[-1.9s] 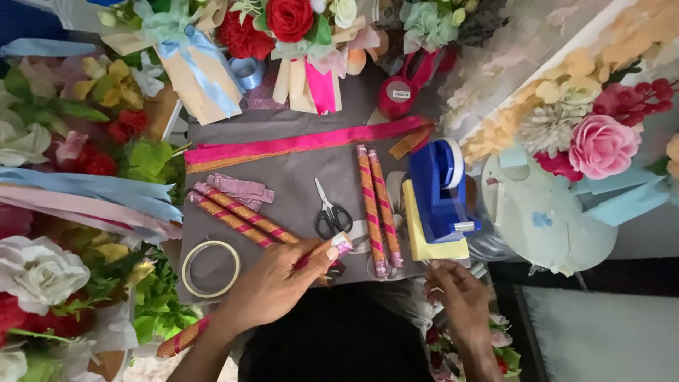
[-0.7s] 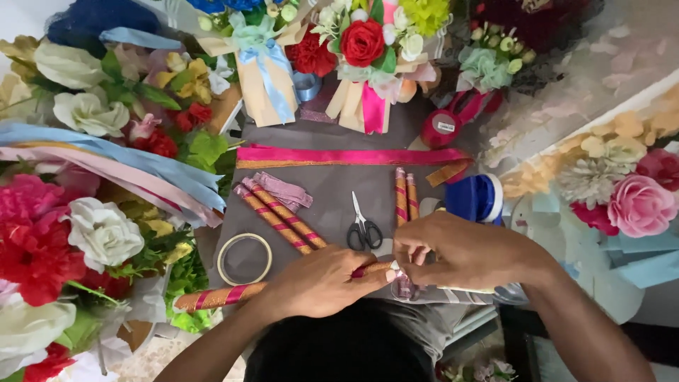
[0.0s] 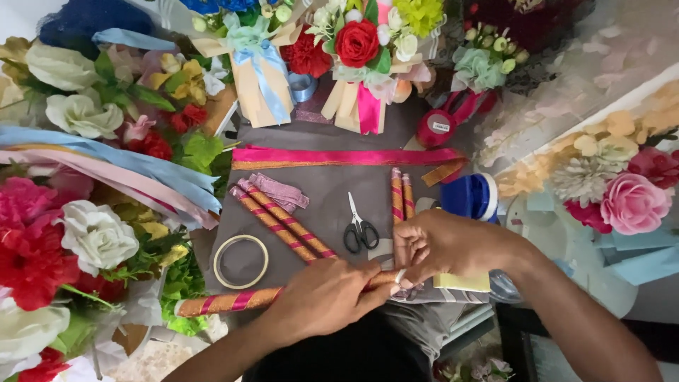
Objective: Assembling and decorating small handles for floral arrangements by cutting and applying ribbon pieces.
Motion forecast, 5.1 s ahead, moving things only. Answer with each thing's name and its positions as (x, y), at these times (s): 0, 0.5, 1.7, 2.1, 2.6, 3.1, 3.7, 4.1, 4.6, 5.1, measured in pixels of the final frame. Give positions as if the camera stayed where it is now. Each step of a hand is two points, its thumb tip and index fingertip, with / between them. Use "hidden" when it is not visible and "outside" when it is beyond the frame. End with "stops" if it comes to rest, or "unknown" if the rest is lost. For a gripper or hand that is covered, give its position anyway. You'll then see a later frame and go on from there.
orange and pink striped stick: (291, 294) (311, 291) (337, 299) (340, 298) (335, 298) (336, 300) (336, 300) (332, 298) stops
left hand: (392, 288)/(368, 283) (374, 257)/(366, 282) (363, 237)/(361, 279) (376, 235)/(371, 277) (358, 222)/(354, 269) (361, 227)/(354, 276) (361, 227)/(378, 271) (366, 230)/(358, 268) (358, 229)/(353, 271) (357, 231)/(349, 273)
right hand: (400, 286)/(404, 273) (399, 245)/(379, 251) (383, 252)/(368, 242) (385, 240)/(377, 234) (385, 235)/(392, 250) (385, 239)/(386, 250) (382, 243)/(369, 233) (379, 240)/(376, 242) (381, 238)/(379, 248) (377, 242)/(368, 210)

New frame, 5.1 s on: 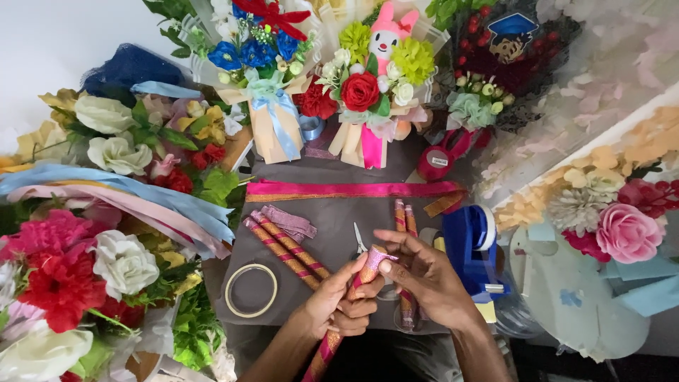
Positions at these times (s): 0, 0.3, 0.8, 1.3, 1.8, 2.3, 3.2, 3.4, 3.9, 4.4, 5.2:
orange and pink striped stick: (339, 323) (345, 322) (345, 322) (343, 321) (342, 323) (345, 325) (346, 334) (346, 338) (344, 337) (346, 328) (348, 327)
left hand: (363, 256)/(357, 296) (370, 254)/(385, 291) (377, 254)/(371, 292) (368, 247)/(363, 290) (369, 253)/(363, 297) (378, 266)/(384, 298) (379, 277)/(371, 311) (380, 281)/(372, 314) (381, 287)/(376, 314) (382, 267)/(378, 301) (387, 271)/(381, 301)
right hand: (383, 265)/(374, 236) (384, 265)/(374, 253) (381, 263)/(375, 253) (386, 258)/(391, 271) (385, 264)/(388, 273) (386, 268)/(380, 263) (466, 323)/(450, 334) (456, 322)/(449, 326) (454, 320)/(453, 324) (404, 281)/(406, 282) (397, 270)/(400, 277)

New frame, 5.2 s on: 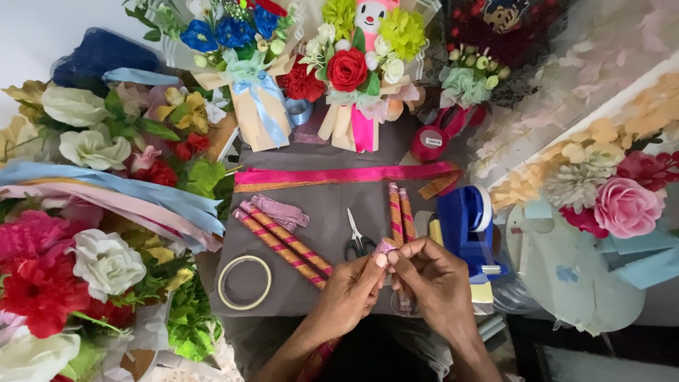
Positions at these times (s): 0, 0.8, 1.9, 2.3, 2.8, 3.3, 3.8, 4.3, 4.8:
orange and pink striped stick: (344, 316) (352, 320) (350, 319) (320, 288) (312, 263) (331, 240) (330, 236) (338, 242) (338, 242)
left hand: (382, 257)/(377, 288) (384, 256)/(379, 295) (382, 257)/(377, 295) (304, 200)/(325, 224) (256, 209)/(292, 205) (321, 349)/(341, 318) (319, 339)/(325, 333) (277, 298)/(222, 260) (272, 295)/(225, 259)
right hand: (391, 256)/(395, 263) (394, 261)/(384, 255) (391, 260)/(386, 262) (374, 268)/(359, 271) (339, 307)/(335, 298) (354, 281)/(363, 269) (351, 279)/(362, 271) (360, 254)/(373, 256) (357, 256)/(373, 260)

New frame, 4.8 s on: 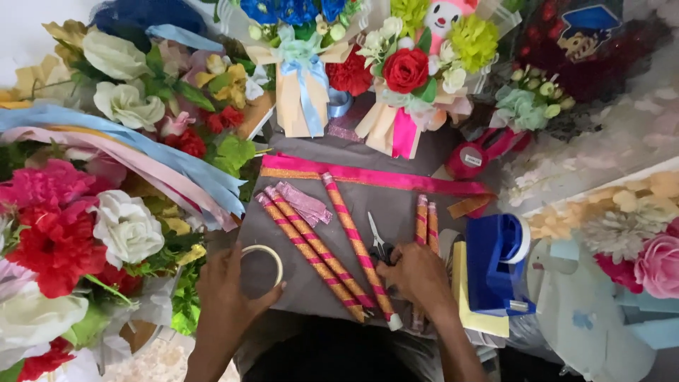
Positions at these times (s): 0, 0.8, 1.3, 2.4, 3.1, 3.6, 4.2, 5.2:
black-handled scissors: (379, 242) (453, 316) (501, 380) (480, 371) (506, 377) outside (547, 364) (540, 344)
cream-colored tape roll: (258, 271) (367, 322) (402, 354) (435, 378) outside outside outside outside
left hand: (282, 289)/(240, 244) (369, 343)/(380, 279) (413, 378)/(419, 309) outside/(453, 342) outside/(464, 366) outside/(459, 379) outside (513, 351)/(503, 377)
right hand: (377, 265)/(392, 273) (441, 325)/(420, 314) (457, 377)/(447, 376) (441, 367)/(440, 364) (465, 365)/(466, 364) outside (512, 357)/(505, 357) (507, 338)/(504, 349)

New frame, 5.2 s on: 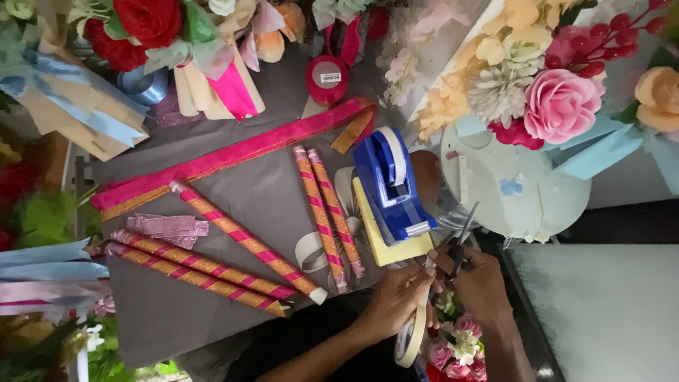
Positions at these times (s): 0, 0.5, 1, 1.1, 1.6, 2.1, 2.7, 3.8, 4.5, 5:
black-handled scissors: (460, 244) (452, 248) (451, 247) (453, 249) (469, 297) (464, 292) (464, 291) (456, 275) (444, 268) (464, 291)
left hand: (434, 268)/(438, 292) (438, 265)/(451, 287) (439, 275)/(444, 283) (436, 266)/(447, 280) (441, 267)/(446, 283) (440, 267)/(449, 282) (440, 266)/(450, 282) (434, 265)/(447, 279) stops
right hand: (431, 252)/(431, 264) (435, 254)/(434, 268) (436, 255)/(433, 263) (440, 255)/(432, 259) (459, 309)/(475, 323) (453, 303)/(483, 316) (452, 302)/(482, 317) (448, 284)/(438, 264) (446, 291)/(453, 277) (456, 302)/(457, 310)

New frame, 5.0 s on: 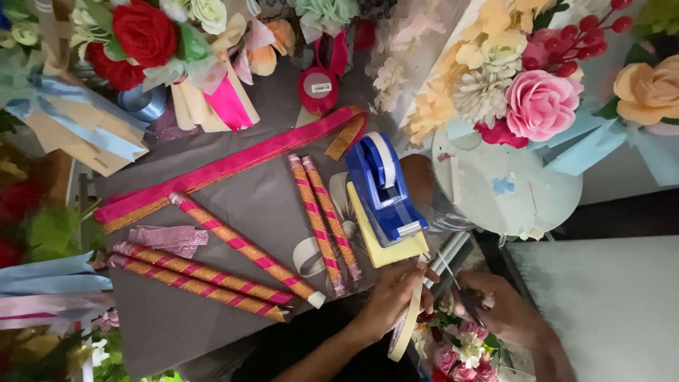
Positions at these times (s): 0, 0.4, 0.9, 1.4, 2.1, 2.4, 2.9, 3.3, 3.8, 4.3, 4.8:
black-handled scissors: (459, 290) (456, 296) (454, 293) (453, 292) (472, 285) (456, 277) (434, 265) (456, 292) (452, 294) (452, 293) (456, 299)
right hand: (453, 301)/(454, 309) (452, 306)/(467, 321) (447, 304)/(464, 318) (446, 298)/(459, 316) (471, 297)/(472, 312) (463, 284)/(435, 286) (439, 292)/(438, 278) (455, 304)/(446, 307) (442, 308)/(454, 321) (443, 304)/(453, 317) (454, 312)/(459, 323)

